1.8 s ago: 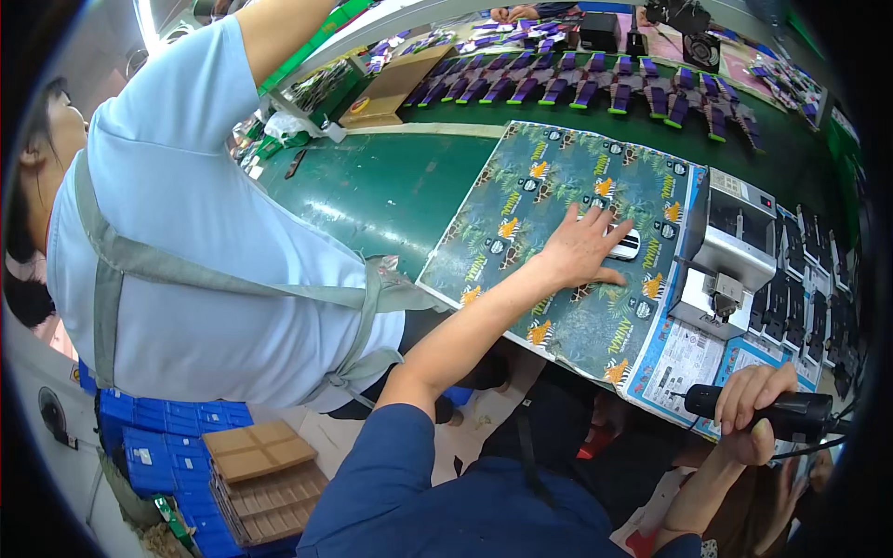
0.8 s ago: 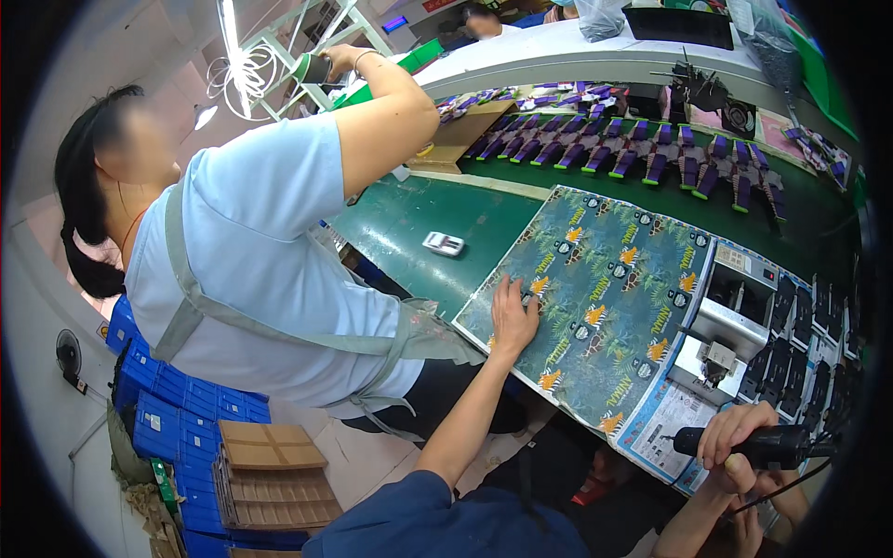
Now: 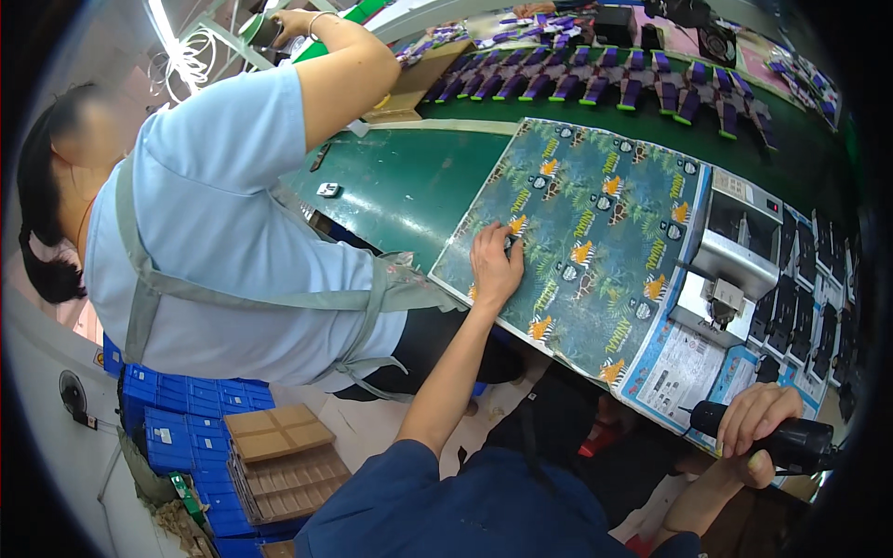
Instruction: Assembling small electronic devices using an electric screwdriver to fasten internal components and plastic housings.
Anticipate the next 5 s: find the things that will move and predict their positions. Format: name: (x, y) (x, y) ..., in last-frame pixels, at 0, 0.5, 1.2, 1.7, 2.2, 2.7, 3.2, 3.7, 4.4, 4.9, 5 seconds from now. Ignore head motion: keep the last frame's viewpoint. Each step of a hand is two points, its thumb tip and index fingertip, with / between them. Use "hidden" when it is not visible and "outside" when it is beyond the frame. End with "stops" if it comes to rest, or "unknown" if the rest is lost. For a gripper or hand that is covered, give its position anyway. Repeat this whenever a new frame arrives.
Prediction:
black electric screwdriver: (767, 434) (779, 464) hidden hidden (809, 349) (778, 287) (739, 373) (775, 398) (767, 401) (778, 410) (792, 403)
white toy car with red interior: hidden (776, 381) (756, 398) (679, 405) (633, 361) (633, 360) (631, 361) (624, 375) (627, 379) (629, 387) (630, 387)
black toy car base plate: hidden (776, 381) (756, 398) (679, 405) (633, 361) (633, 360) (630, 362) (623, 378) (627, 380) (628, 389) (630, 389)
left hand: (519, 245)/(509, 231) (566, 288)/(568, 279) (760, 388)/(735, 357) (702, 378)/(710, 366) (640, 337)/(646, 338) (645, 344)/(653, 337) (649, 347)/(652, 337) (636, 367)/(648, 348) (612, 330)/(655, 337) (639, 384)/(653, 355) (640, 387)/(655, 357)
right hand: (744, 466)/(763, 428) (729, 499)/(756, 461) outside unknown

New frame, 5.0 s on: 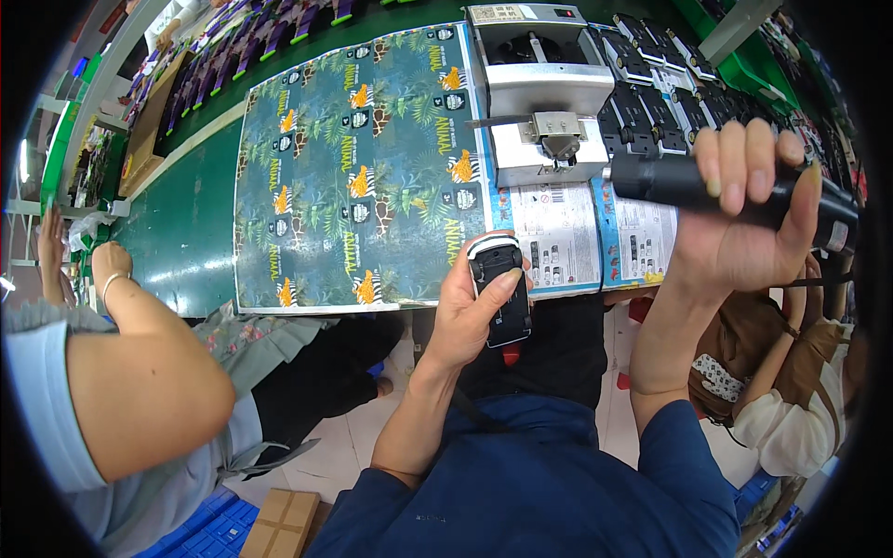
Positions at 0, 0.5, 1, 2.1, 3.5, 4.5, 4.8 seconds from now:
black electric screwdriver: (737, 191) (690, 50) (701, 66) hidden hidden hidden hidden
white toy car with red interior: (500, 290) (492, 291) (507, 299) (523, 364) (509, 365) (503, 366) (501, 366)
black toy car base plate: (501, 293) (492, 293) (508, 302) (534, 365) (565, 378) (558, 361) (549, 356)
left hand: (512, 277)/(506, 237) (497, 271)/(498, 248) (528, 288)/(519, 260) (463, 318)/(531, 314) (527, 372)/(530, 331) (481, 341)/(515, 320) (464, 331)/(513, 318)
right hand: (815, 196)/(797, 159) (714, 12)/(704, 23) (621, 194)/(639, 151) (535, 348)/(540, 339) (551, 371)/(545, 349) (531, 356)/(531, 333) (527, 349)/(532, 338)

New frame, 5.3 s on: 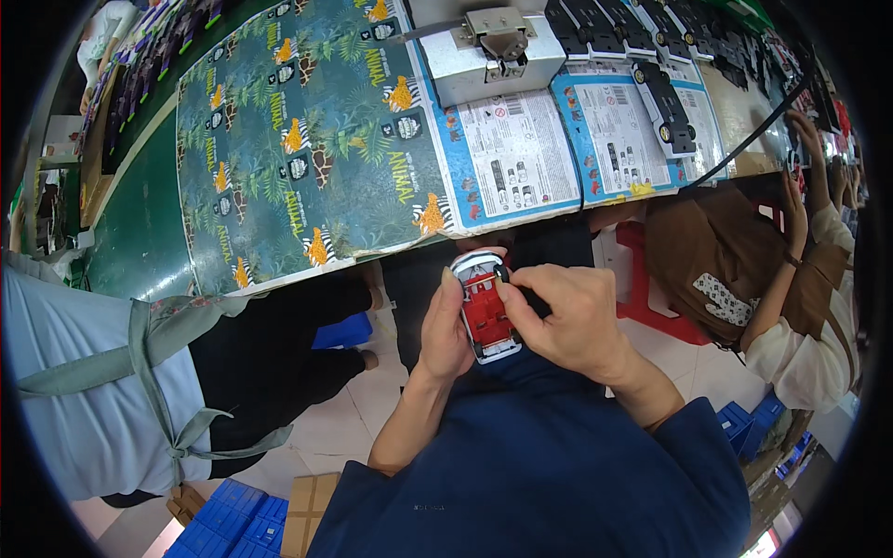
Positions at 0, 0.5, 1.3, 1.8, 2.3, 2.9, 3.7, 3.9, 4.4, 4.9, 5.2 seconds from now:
white toy car with red interior: (487, 307) (490, 307) (483, 300) (491, 306) (476, 299) (485, 301) (435, 231) (439, 228) (406, 214) (405, 212) (400, 218)
black toy car base plate: (534, 300) (534, 298) (524, 301) (559, 303) (508, 301) (486, 302) (437, 232) (441, 229) (406, 214) (405, 212) (400, 218)
left hand: (437, 274)/(492, 252) (465, 289)/(497, 252) (460, 293)/(483, 245) (414, 267)/(498, 242) (412, 252)/(492, 233) (495, 287)/(497, 250) (421, 216)/(415, 187) (424, 204)/(422, 179) (394, 182)/(394, 165) (395, 183)/(395, 168) (395, 186)/(398, 174)
right hand: (509, 292)/(518, 284) (513, 291)/(531, 297) (504, 283)/(510, 274) (538, 263)/(530, 241) (489, 264)/(484, 258) (499, 242)/(491, 221) (463, 255)/(453, 241) (464, 254)/(454, 242) (654, 57)/(680, 31) outside outside

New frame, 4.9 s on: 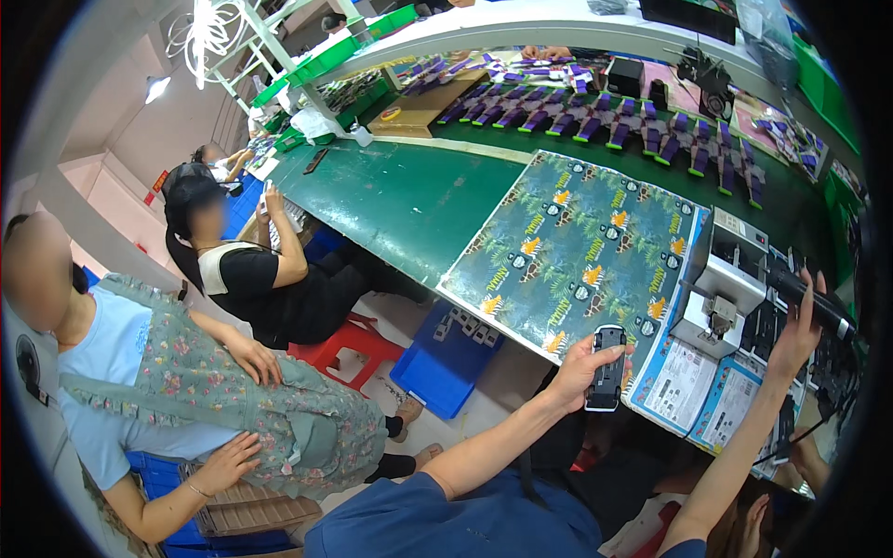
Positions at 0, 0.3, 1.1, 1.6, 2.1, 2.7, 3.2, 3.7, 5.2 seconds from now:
black electric screwdriver: (809, 300) (817, 302) (785, 294) (778, 326) (758, 333) (732, 335) (786, 329) (774, 290) (720, 398)
white toy car with red interior: (606, 368) (604, 368) (640, 385) (651, 384) (651, 385) (652, 383) (640, 363) (638, 365) (640, 346)
black toy car base plate: (606, 368) (604, 368) (639, 386) (649, 385) (648, 388) (650, 388) (640, 363) (638, 364) (642, 346)
left hand: (618, 349)/(622, 342) (619, 350)/(623, 346) (656, 372)/(660, 357) (667, 370)/(670, 356) (668, 375)/(672, 363) (671, 376)/(677, 362) (646, 380)/(657, 334) (645, 382)/(658, 335) (659, 333)/(663, 327)
right hand: (811, 295)/(817, 275) (836, 288)/(835, 262) (753, 273)/(756, 275) (791, 328)/(787, 311) (728, 329)/(740, 324) (691, 340)/(712, 341) (797, 310)/(799, 301) (733, 263)/(738, 278) (732, 407)/(731, 379)

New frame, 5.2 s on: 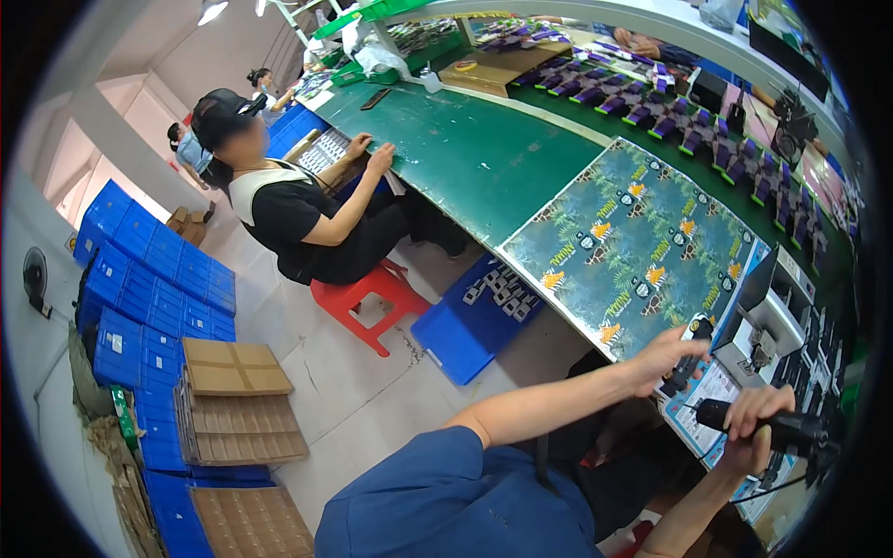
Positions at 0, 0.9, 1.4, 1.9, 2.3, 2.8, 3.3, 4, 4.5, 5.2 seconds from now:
black electric screwdriver: (765, 423) (765, 442) (768, 457) (756, 532) hidden hidden (820, 369) (804, 396) (795, 401) (778, 421)
white toy car with red interior: (687, 356) (559, 175) (511, 107) (511, 107) hidden hidden hidden hidden hidden hidden
white toy car with black underside: (771, 445) (771, 445) (771, 445) (771, 445) (771, 445) (752, 443) (701, 395) (698, 399) stops
left hand: (706, 347)/(708, 343) (547, 203)/(563, 182) (463, 197)/(447, 166) (659, 269)/(669, 248) (763, 440)/(764, 398) (748, 452)/(756, 423) (700, 385)/(703, 385) (703, 401)/(709, 387) (705, 405)/(710, 392) (706, 410)/(710, 398)
right hand: (763, 434)/(766, 409) (756, 444)/(759, 427) (760, 459)/(763, 443) outside/(739, 528) unknown

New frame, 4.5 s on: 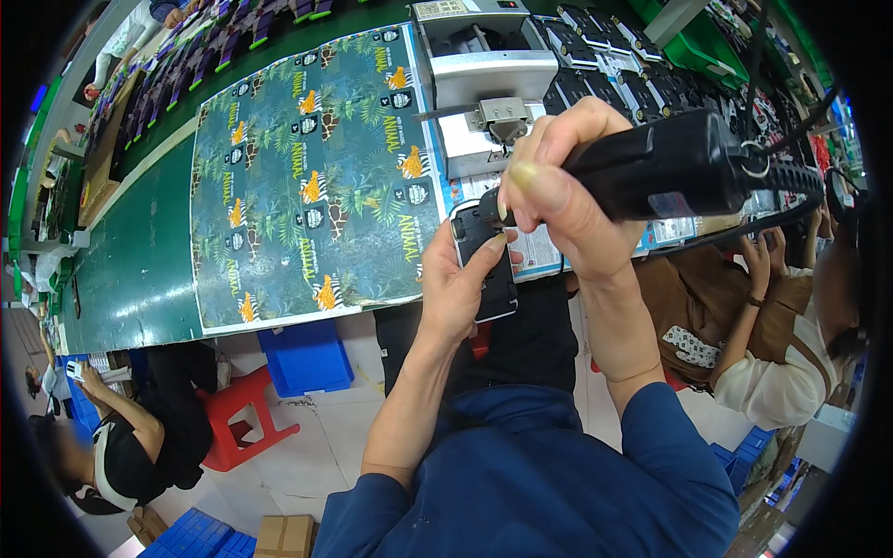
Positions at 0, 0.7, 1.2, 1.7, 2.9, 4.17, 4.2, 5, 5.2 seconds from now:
black electric screwdriver: (628, 174) (624, 229) (676, 208) (650, 97) (587, 196) (653, 255) (659, 257) (775, 341) (780, 342)
white toy car with black underside: (486, 261) (475, 258) (458, 241) (441, 241) (430, 240) (264, 210) (249, 208) (91, 259) (91, 259)
left hand: (502, 239)/(495, 217) (509, 242)/(500, 224) (511, 250)/(487, 215) (470, 247)/(459, 206) (462, 243)/(443, 191) (278, 214)/(293, 180) (261, 215)/(276, 182) (620, 177)/(584, 154) (622, 190)/(583, 152)
right hand: (509, 183)/(528, 161) (564, 259)/(583, 217) (752, 290)/(728, 217) (621, 66)/(622, 49) (493, 230)/(513, 212) (642, 287)/(631, 242) (644, 290)/(634, 245) (759, 398)/(769, 353) (753, 406)/(767, 354)

